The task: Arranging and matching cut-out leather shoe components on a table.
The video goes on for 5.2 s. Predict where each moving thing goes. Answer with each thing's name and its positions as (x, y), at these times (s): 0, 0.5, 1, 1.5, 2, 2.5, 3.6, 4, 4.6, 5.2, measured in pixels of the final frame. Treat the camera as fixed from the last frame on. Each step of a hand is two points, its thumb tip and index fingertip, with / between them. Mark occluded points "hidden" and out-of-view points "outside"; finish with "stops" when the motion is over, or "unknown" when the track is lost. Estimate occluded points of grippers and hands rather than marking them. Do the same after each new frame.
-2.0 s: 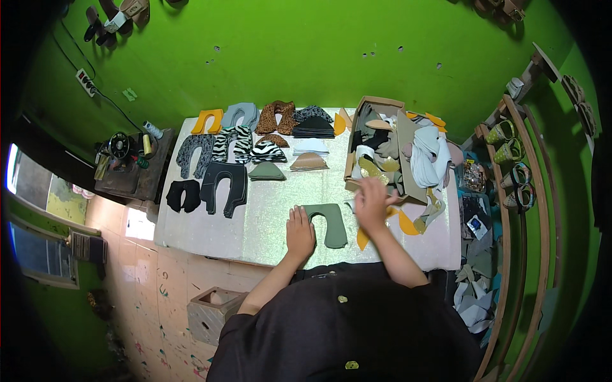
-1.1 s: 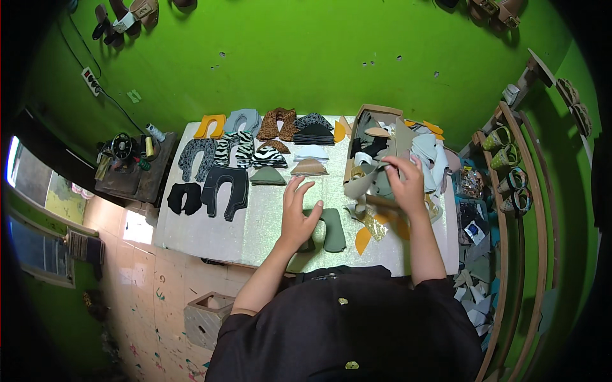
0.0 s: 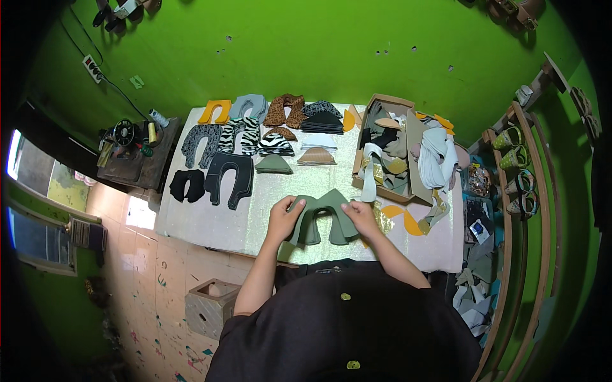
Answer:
gold leather piece with white backing: (371, 173) (371, 173) (371, 173) (371, 173) (383, 168) (381, 164) (373, 165) (373, 165) (374, 150) (377, 158)
left hand: (304, 202)/(305, 204) (306, 214)/(301, 208) (306, 213)/(301, 203) (319, 223)/(315, 205) (321, 222)/(314, 204) (321, 222)/(314, 204) (331, 212)/(327, 188) (351, 209)/(353, 190) (361, 210)/(368, 185) (362, 204)/(366, 184)
right hand: (340, 209)/(343, 215) (340, 218)/(343, 222) (341, 218)/(345, 210) (331, 220)/(333, 209) (394, 187)/(395, 185) (391, 183)/(391, 181) (368, 189)/(366, 177) (396, 178)/(394, 178) (388, 180)/(386, 174) (401, 161)/(407, 139)

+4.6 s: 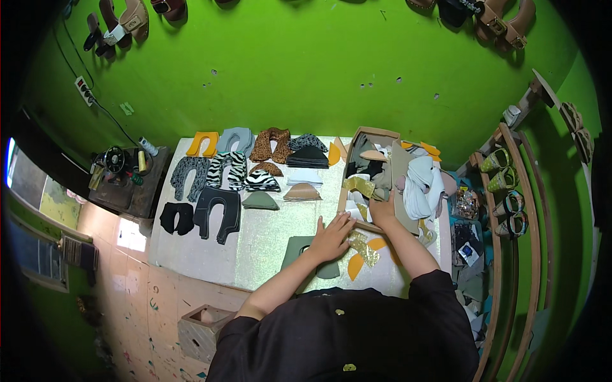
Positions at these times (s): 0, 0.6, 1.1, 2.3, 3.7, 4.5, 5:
green U-shaped leather piece: hidden (387, 184) (381, 197) (393, 177) (424, 175) (334, 238) (308, 251)
gold leather piece with white backing: (360, 186) (357, 205) stops
left hand: (347, 244)/(354, 220) (348, 239)/(352, 219) (349, 228)/(350, 215) (351, 227)/(351, 217) (349, 203)/(341, 184) (322, 227)/(323, 216) (304, 229)/(308, 221)
right hand: (375, 211)/(373, 205) (387, 195)/(393, 172) (370, 194)/(371, 192) (399, 168)/(397, 166) (437, 164)/(434, 160) (373, 210)/(365, 206) (355, 222)/(347, 216)

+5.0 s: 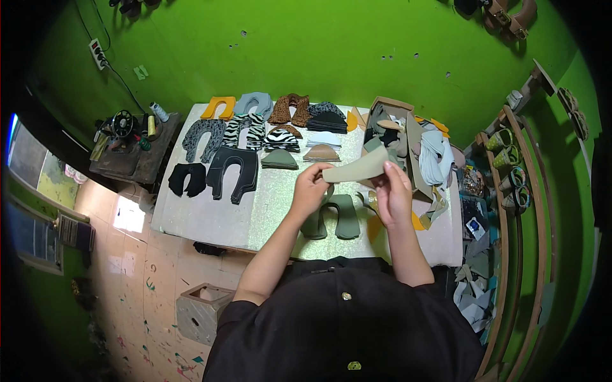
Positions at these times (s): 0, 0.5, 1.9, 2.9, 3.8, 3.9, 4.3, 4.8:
green U-shaped leather piece: (361, 167) (348, 183) (332, 195) (323, 217) (323, 217) (323, 217) hidden hidden
green U-shaped leather piece: (373, 145) (373, 145) (373, 145) (402, 146) (338, 178) (335, 181) (333, 192) (335, 189)
left hand: (331, 178)/(336, 170) (343, 190)/(344, 188) (313, 211)/(306, 207) (328, 212)/(327, 195) (321, 197)/(319, 194) (318, 193)/(315, 192) (321, 199)/(316, 198) (323, 205)/(321, 192)
right hand: (386, 166)/(377, 161) (343, 198)/(345, 171) (344, 208)/(350, 201) (409, 159)/(412, 149) (344, 211)/(342, 210) (347, 197)/(348, 203) (343, 207)/(349, 211) (345, 209)/(350, 197)

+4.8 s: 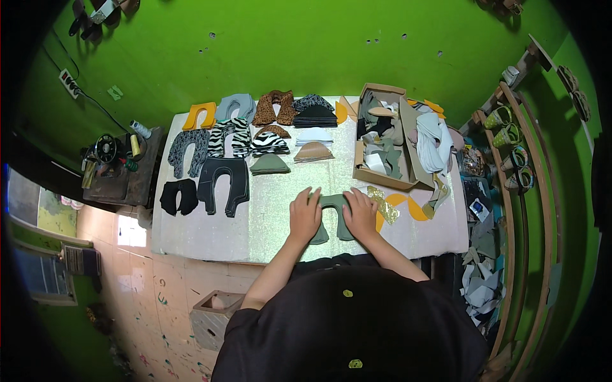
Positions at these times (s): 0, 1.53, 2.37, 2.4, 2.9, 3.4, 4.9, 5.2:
green U-shaped leather piece: hidden (410, 123) (327, 201) (328, 199) (327, 201) (329, 200) (366, 198) (366, 198)
green U-shaped leather piece: hidden hidden hidden hidden hidden hidden (415, 145) (357, 174)
left hand: (321, 206)/(317, 193) (330, 213)/(325, 192) (322, 209)/(320, 208) (319, 205)/(319, 205) (315, 207)/(310, 205) (313, 208)/(307, 198) (328, 212)/(322, 196) (370, 217)/(360, 187)
right hand: (344, 208)/(348, 195) (422, 131)/(426, 118) (355, 205)/(346, 192) (354, 204)/(347, 193) (345, 201)/(346, 198) (345, 205)/(348, 197) (425, 145)/(421, 147) (382, 184)/(369, 181)

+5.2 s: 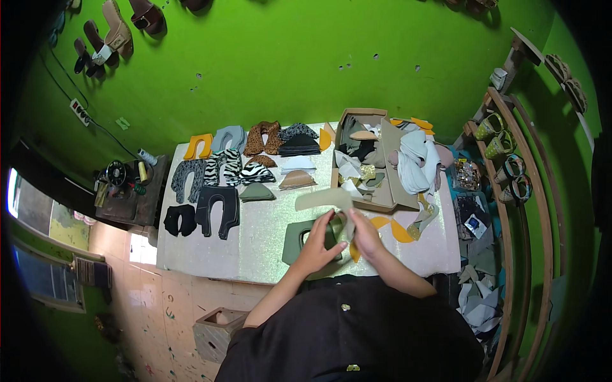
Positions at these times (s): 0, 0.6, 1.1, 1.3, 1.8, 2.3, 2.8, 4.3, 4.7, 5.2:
stack of green U-shaped leather pieces: (306, 227) (306, 227) (306, 227) (306, 227) (306, 227) (306, 228) (308, 226) (204, 242) (184, 246) (177, 241)
green U-shaped leather piece: (330, 200) (329, 237) (321, 225) (312, 226) (311, 225) (306, 227) (308, 225) (206, 241) (184, 246) (178, 240)
left hand: (342, 241)/(332, 213) (322, 245)/(322, 236) (305, 234)/(307, 232) (297, 230)/(295, 229) (297, 228)/(290, 222) (304, 242)/(279, 222) (295, 234)/(280, 232) (204, 251)/(205, 246) (179, 252)/(177, 249) (193, 248)/(177, 241)
right hand: (353, 209)/(343, 206) (332, 247)/(329, 218) (336, 230)/(334, 231) (330, 237)/(333, 241) (324, 236)/(332, 246) (315, 247)/(320, 220) (323, 244)/(336, 223) (227, 255)/(229, 247) (200, 261)/(208, 251) (202, 259)/(208, 245)

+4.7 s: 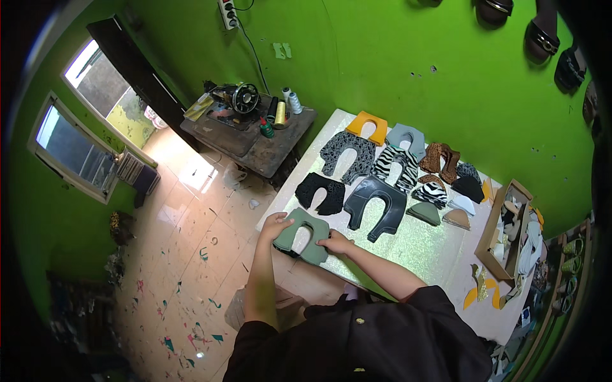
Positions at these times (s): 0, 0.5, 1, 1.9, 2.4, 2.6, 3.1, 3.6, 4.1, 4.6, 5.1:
stack of green U-shaped leather pieces: (307, 222) (307, 214) (315, 218) (321, 219) stops
green U-shaped leather piece: (307, 221) (308, 214) (314, 217) (322, 219) stops
gold leather piece with white backing: (497, 238) (497, 238) (497, 238) (497, 238) (497, 238) (494, 244) (510, 236) (500, 240) (486, 228) (498, 226) (508, 256)
left hand: (293, 222)/(286, 215) (317, 228)/(300, 211) (326, 226)/(307, 208) (450, 272)/(452, 254) (476, 273)/(486, 257) (472, 276)/(484, 259) (473, 277)/(484, 262) (472, 278)/(484, 262) (474, 277)/(486, 263) (485, 266)/(488, 259) (499, 259)/(501, 251)
right hand: (316, 245)/(324, 236) (325, 245)/(335, 232) (374, 252)/(377, 245) (496, 286)/(497, 285) (510, 264)/(513, 257) (490, 260)/(493, 253) (518, 249)/(518, 245) (499, 256)/(499, 246) (494, 244)/(496, 240) (504, 243)/(506, 240) (518, 242)/(516, 239)

